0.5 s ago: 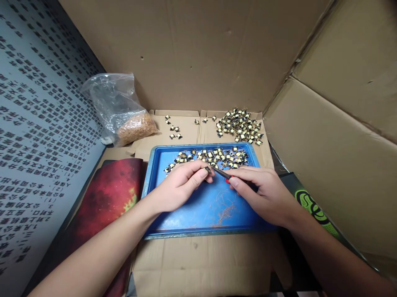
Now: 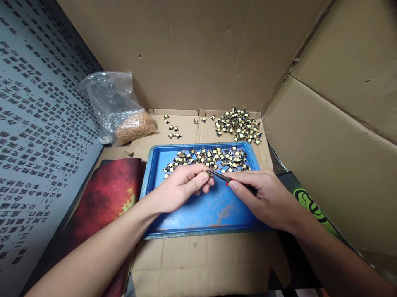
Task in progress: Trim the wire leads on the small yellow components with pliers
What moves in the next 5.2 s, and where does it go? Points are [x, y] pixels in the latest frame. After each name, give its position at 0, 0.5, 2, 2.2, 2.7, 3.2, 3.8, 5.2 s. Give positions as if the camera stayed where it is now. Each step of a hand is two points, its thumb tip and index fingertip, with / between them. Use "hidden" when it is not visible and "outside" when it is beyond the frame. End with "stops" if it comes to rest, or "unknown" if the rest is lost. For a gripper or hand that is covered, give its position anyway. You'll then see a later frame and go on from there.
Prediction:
red-handled needle-nose pliers: [231, 181] [230, 177] [230, 175] [230, 178] [229, 179] [230, 179] [227, 178] [221, 194]
small yellow and black component: [210, 173] [207, 168] [207, 168] [209, 169] [209, 171] [209, 170] [203, 173] [212, 181]
left hand: [213, 175]/[212, 188] [210, 169]/[211, 182] [210, 169]/[212, 181] [211, 170]/[210, 182] [212, 176]/[207, 184] [212, 174]/[209, 182] [203, 165]/[200, 186] [214, 182]/[218, 179]
right hand: [230, 183]/[214, 178] [229, 179]/[214, 174] [230, 178]/[216, 172] [231, 179]/[216, 173] [228, 180]/[217, 184] [230, 179]/[225, 189] [227, 182]/[218, 174] [225, 180]/[214, 184]

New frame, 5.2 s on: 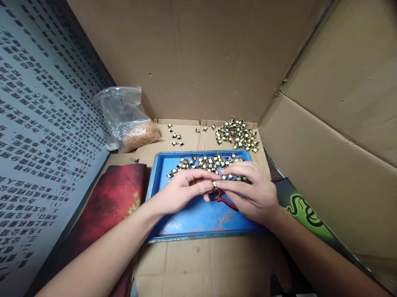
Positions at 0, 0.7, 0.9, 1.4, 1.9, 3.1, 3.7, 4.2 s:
small yellow and black component: [215, 186] [217, 191] [217, 194] [216, 194] [218, 194] [215, 191] [217, 188] [218, 192]
left hand: [216, 186]/[220, 184] [218, 190]/[217, 185] [219, 189]/[221, 187] [218, 193]/[224, 190] [219, 191]/[220, 191] [220, 191]/[212, 186] [221, 193]/[219, 187] [221, 198]/[219, 192]
right hand: [226, 185]/[216, 188] [226, 190]/[215, 184] [223, 191]/[217, 190] [224, 192]/[221, 198] [228, 196]/[227, 197] [221, 193]/[223, 194] [222, 191]/[220, 192] [229, 185]/[228, 187]

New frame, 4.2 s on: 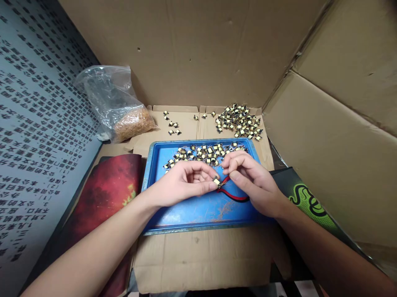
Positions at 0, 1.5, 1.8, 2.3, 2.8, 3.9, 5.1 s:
red-handled needle-nose pliers: [223, 186] [223, 186] [223, 186] [223, 186] [223, 186] [233, 168] [230, 173]
small yellow and black component: [217, 182] [218, 182] [217, 183] [218, 176] [217, 171] [198, 161] [200, 162]
left hand: [220, 189]/[219, 182] [220, 185]/[217, 181] [219, 183]/[215, 182] [217, 179]/[221, 167] [219, 175]/[216, 173] [201, 162]/[197, 159] [203, 165]/[198, 162]
right hand: [230, 175]/[228, 177] [221, 176]/[224, 182] [224, 176]/[222, 176] [224, 176]/[224, 179] [224, 175]/[221, 177] [233, 175]/[228, 166] [223, 178]/[221, 174]

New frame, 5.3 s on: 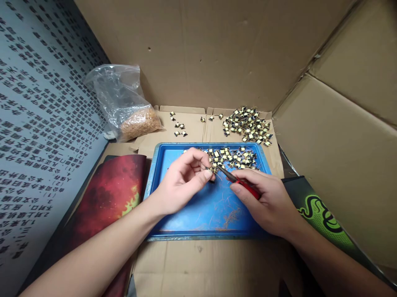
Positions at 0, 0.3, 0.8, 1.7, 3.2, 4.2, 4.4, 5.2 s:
red-handled needle-nose pliers: [238, 181] [239, 177] [238, 178] [243, 177] [238, 187] [247, 179] [237, 184] [224, 198]
small yellow and black component: [211, 169] [213, 169] [210, 168] [212, 170] [213, 176] [208, 170] [208, 171] [207, 159]
left hand: [214, 174]/[209, 171] [213, 175]/[209, 171] [213, 166]/[206, 163] [213, 172]/[209, 168] [213, 177]/[211, 175] [206, 178]/[207, 163] [206, 179]/[213, 162] [204, 161]/[206, 152]
right hand: [231, 184]/[229, 185] [234, 178]/[232, 176] [230, 181]/[233, 166] [233, 183]/[231, 169] [232, 192]/[226, 186] [240, 185]/[236, 175] [231, 190]/[226, 181] [218, 204]/[214, 196]

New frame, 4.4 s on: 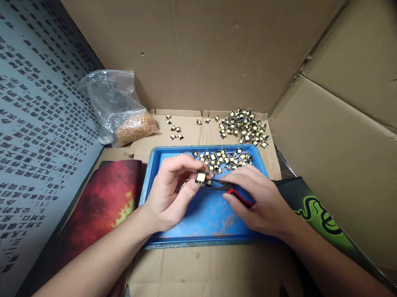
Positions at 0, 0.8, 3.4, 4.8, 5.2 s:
red-handled needle-nose pliers: [233, 188] [221, 203] stops
small yellow and black component: [201, 177] [201, 164] hidden [172, 132] [172, 132]
left hand: [200, 185]/[205, 168] [198, 166]/[201, 156] [183, 153]/[177, 122] [219, 174]/[216, 167] [220, 177]/[219, 172]
right hand: [227, 195]/[222, 185] [215, 208]/[211, 201] [245, 179]/[233, 160] [221, 172]/[219, 166] [223, 174]/[217, 169]

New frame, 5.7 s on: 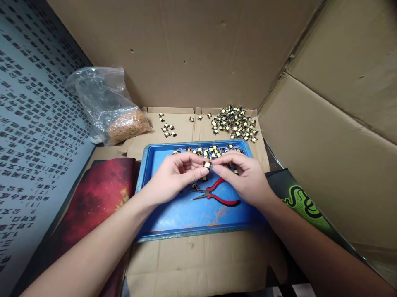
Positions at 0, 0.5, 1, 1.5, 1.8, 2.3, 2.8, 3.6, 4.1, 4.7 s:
small yellow and black component: [207, 165] [207, 169] [206, 169] [209, 173] [206, 170] [208, 174] [208, 172] [209, 177] stops
left hand: [210, 173]/[206, 165] [210, 169]/[207, 176] [209, 167]/[205, 179] [211, 172]/[205, 184] [206, 169]/[202, 182] [209, 174]/[204, 188] [209, 173]/[206, 182] [211, 179]/[203, 187] [213, 183]/[203, 189] [213, 179]/[204, 189]
right hand: [214, 168]/[211, 165] [212, 169]/[211, 171] [216, 171]/[209, 161] [215, 169]/[213, 172] [209, 176]/[209, 172] [213, 177]/[207, 167] [213, 174]/[213, 173] [209, 180]/[211, 181] stops

